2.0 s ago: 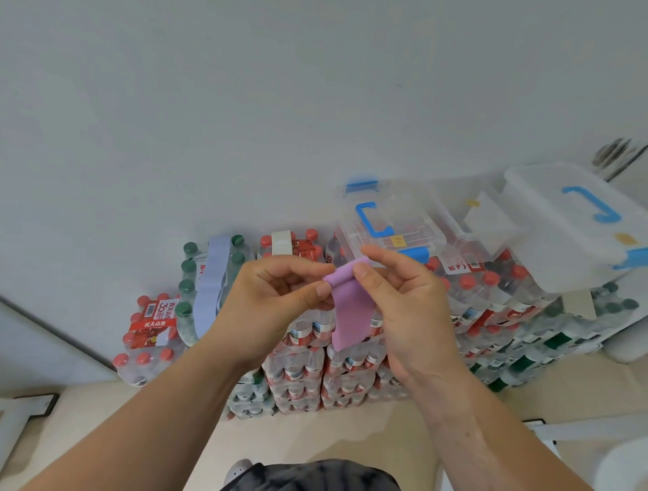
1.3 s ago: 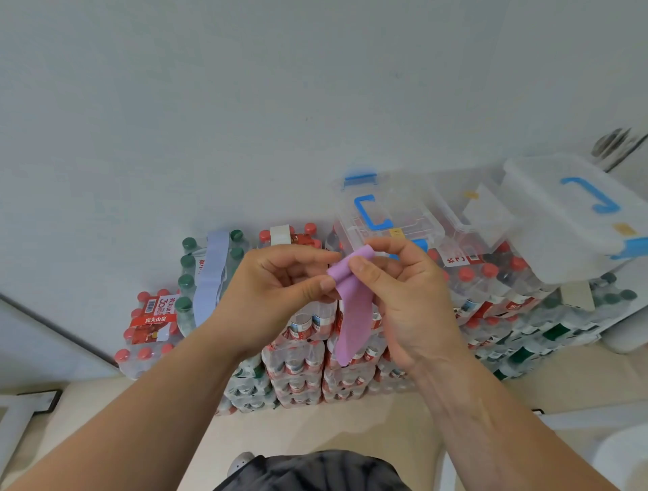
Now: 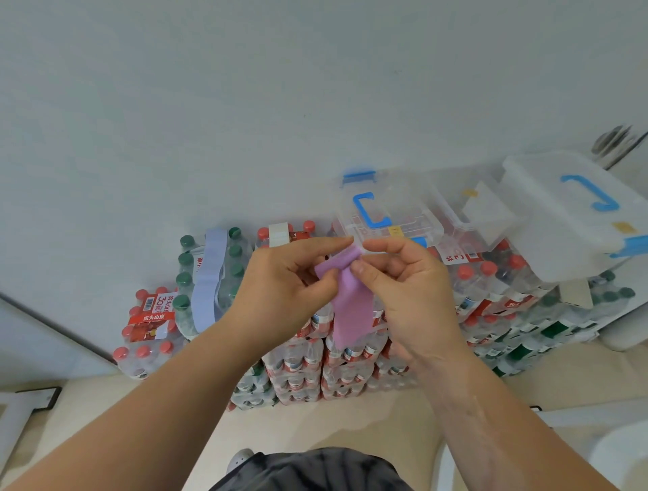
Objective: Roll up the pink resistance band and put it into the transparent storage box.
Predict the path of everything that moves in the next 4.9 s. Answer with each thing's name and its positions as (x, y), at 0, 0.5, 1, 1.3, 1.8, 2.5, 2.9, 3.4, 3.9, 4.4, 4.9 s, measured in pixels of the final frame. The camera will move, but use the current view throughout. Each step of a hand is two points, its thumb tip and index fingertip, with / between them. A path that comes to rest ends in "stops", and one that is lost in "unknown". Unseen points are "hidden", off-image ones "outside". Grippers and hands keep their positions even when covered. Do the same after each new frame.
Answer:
pink resistance band: (350, 296) (356, 308) (356, 317) (360, 304) (365, 303) (365, 297) (355, 287) (337, 277) (279, 240) (251, 222) (245, 215)
left hand: (332, 269)/(350, 237) (345, 314)/(357, 261) (341, 314)/(343, 287) (344, 298)/(362, 253) (344, 276)/(344, 243) (348, 267)/(359, 250) (347, 260)/(351, 243) (326, 251)/(330, 242) (271, 225)/(274, 212) (250, 213)/(249, 195) (240, 201)/(245, 194)
right hand: (354, 263)/(362, 246) (348, 276)/(368, 259) (348, 294)/(353, 269) (347, 273)/(357, 263) (349, 265)/(367, 258) (360, 252)/(367, 249) (360, 253)/(363, 251) (342, 252)/(354, 250) (291, 222)/(298, 218) (264, 207)/(271, 204) (254, 193)/(259, 199)

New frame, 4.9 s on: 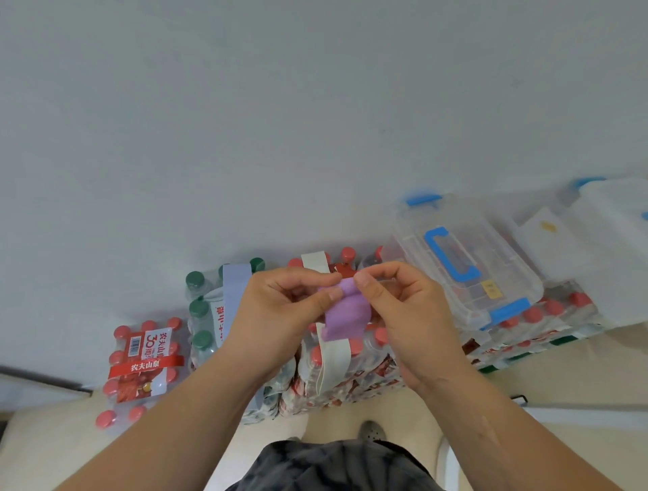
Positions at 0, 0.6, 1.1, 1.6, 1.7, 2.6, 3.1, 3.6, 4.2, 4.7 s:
pink resistance band: (347, 310) (330, 290) (307, 300) (287, 320) (286, 325) (284, 311) (292, 297) (303, 292) (380, 274) (508, 274)
left hand: (342, 290)/(345, 277) (316, 269)/(312, 259) (288, 279)/(293, 267) (271, 291)/(276, 281) (271, 298)/(275, 286) (274, 291)/(278, 285) (287, 291)/(283, 281) (297, 297)/(298, 286) (385, 278)/(391, 264) (503, 270)/(513, 263)
right hand: (360, 276)/(358, 277) (333, 255)/(335, 257) (310, 264)/(314, 261) (295, 293)/(297, 286) (293, 292)/(297, 293) (293, 293)/(293, 290) (303, 277)/(305, 276) (308, 284)/(320, 278) (400, 270)/(400, 263) (516, 263)/(503, 266)

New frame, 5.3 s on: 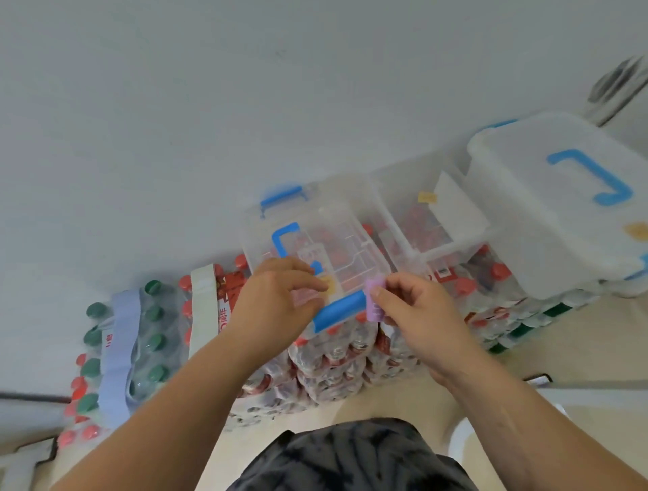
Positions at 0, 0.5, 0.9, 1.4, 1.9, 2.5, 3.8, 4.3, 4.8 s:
pink resistance band: (375, 300) (391, 287) (343, 264) (289, 257) (297, 259) (410, 327) (389, 331) (391, 325) (282, 300)
transparent storage box with blue latches: (314, 261) (313, 276) (312, 295) (318, 292) (317, 291) (313, 286) (313, 286) (315, 286) (320, 289)
transparent box lid with blue handle: (312, 253) (310, 271) (311, 290) (308, 285) (300, 283) (295, 280) (316, 275) (287, 269) (165, 294)
left hand: (322, 300)/(326, 286) (370, 324)/(362, 292) (281, 260)/(283, 248) (239, 248)/(245, 239) (223, 246)/(229, 237) (349, 354)/(355, 330) (357, 356)/(343, 336) (324, 342)/(306, 325) (238, 349)/(213, 338)
right hand: (373, 285)/(367, 300) (389, 278)/(383, 275) (342, 260)/(340, 268) (288, 255)/(290, 265) (293, 263)/(295, 263) (410, 319)/(403, 322) (386, 323)/(385, 332) (388, 318)/(387, 329) (276, 302)/(283, 308)

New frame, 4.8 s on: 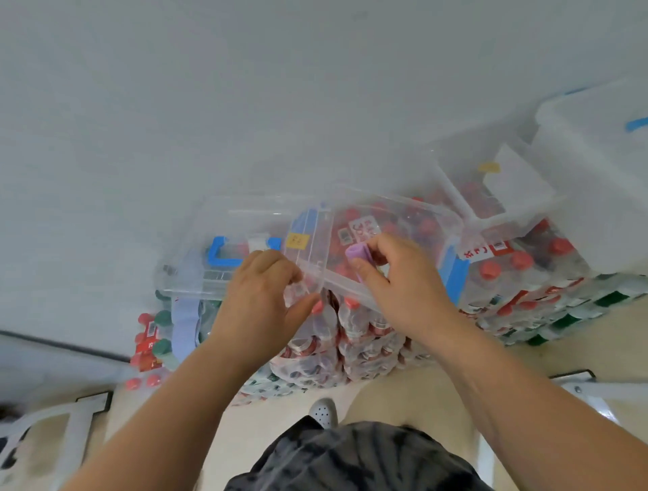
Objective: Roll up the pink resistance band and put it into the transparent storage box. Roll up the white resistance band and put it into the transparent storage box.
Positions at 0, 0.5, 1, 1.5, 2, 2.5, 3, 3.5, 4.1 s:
pink resistance band: (358, 254) (300, 254) (309, 235) (335, 235) (333, 239) (335, 242) (339, 247) (339, 246) hidden
transparent storage box with blue latches: (383, 253) (366, 252) (358, 242) (381, 250) (378, 240) (381, 244) (381, 244) stops
transparent box lid with blue handle: (246, 246) (205, 289) (211, 285) (205, 289) stops
left hand: (314, 298)/(293, 286) (261, 299)/(245, 293) (271, 274)/(261, 275) (302, 223)/(298, 216) (321, 219)/(309, 202) (320, 223)/(308, 194) (325, 226)/(314, 194) (325, 221)/(310, 191) (247, 228)/(231, 215)
right hand: (354, 255)/(357, 262) (292, 251)/(307, 260) (306, 236)/(312, 240) (330, 237)/(345, 243) (329, 238)/(337, 244) (330, 237)/(339, 247) (336, 243)/(337, 246) (336, 243)/(342, 247) (246, 188)/(251, 185)

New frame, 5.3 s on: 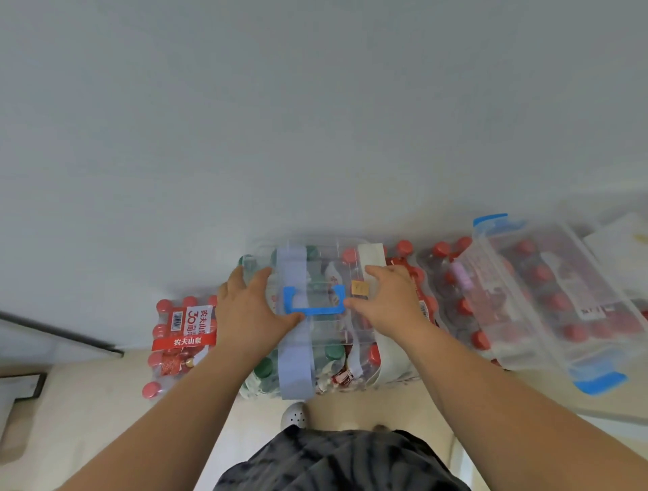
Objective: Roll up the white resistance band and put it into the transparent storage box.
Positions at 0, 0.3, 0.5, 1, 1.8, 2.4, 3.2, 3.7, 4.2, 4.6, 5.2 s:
white resistance band: (381, 329) (381, 329) (381, 329) (381, 329) (381, 329) (381, 329) (381, 329) (381, 329) (381, 329) (381, 329) (381, 314)
transparent storage box with blue latches: (542, 302) (542, 302) (542, 302) (542, 302) (542, 302) (538, 291) (547, 288) (556, 286) stops
transparent box lid with blue handle: (312, 294) (341, 269) (426, 257) (588, 296) (555, 290) (549, 284) (563, 280) (573, 276) stops
left hand: (304, 310)/(266, 266) (325, 288)/(291, 229) (403, 285)/(380, 206) (558, 303)/(572, 228) (530, 274)/(547, 233) (527, 246)/(500, 195) (538, 244)/(521, 211) (507, 273)/(488, 239) (395, 321)/(361, 289) (370, 287)/(358, 257) (364, 269)/(358, 241)
right hand: (345, 301)/(366, 269) (389, 282)/(407, 249) (498, 274)/(524, 237) outside (613, 346)/outside (589, 338)/(617, 330) (597, 326)/outside (584, 295)/(603, 264) (424, 304)/(418, 275) (384, 277)/(383, 255) (385, 265)/(374, 252)

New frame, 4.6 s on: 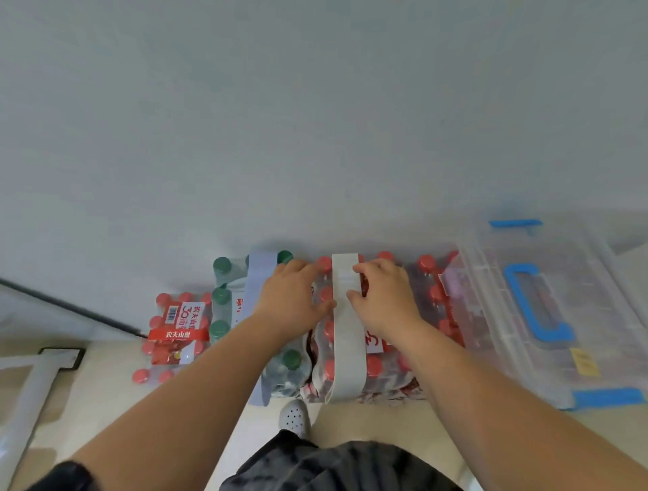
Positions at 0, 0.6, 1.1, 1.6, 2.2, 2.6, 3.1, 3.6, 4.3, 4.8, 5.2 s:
white resistance band: (347, 326) (351, 328) (355, 345) (391, 475) outside outside outside outside outside outside outside
left hand: (332, 299)/(326, 267) (334, 280)/(335, 250) (346, 291)/(359, 292) (374, 439)/(398, 433) outside outside outside outside outside outside outside
right hand: (350, 289)/(355, 266) (357, 276)/(349, 262) (376, 294)/(371, 275) (408, 435)/(412, 437) outside outside outside outside outside outside outside

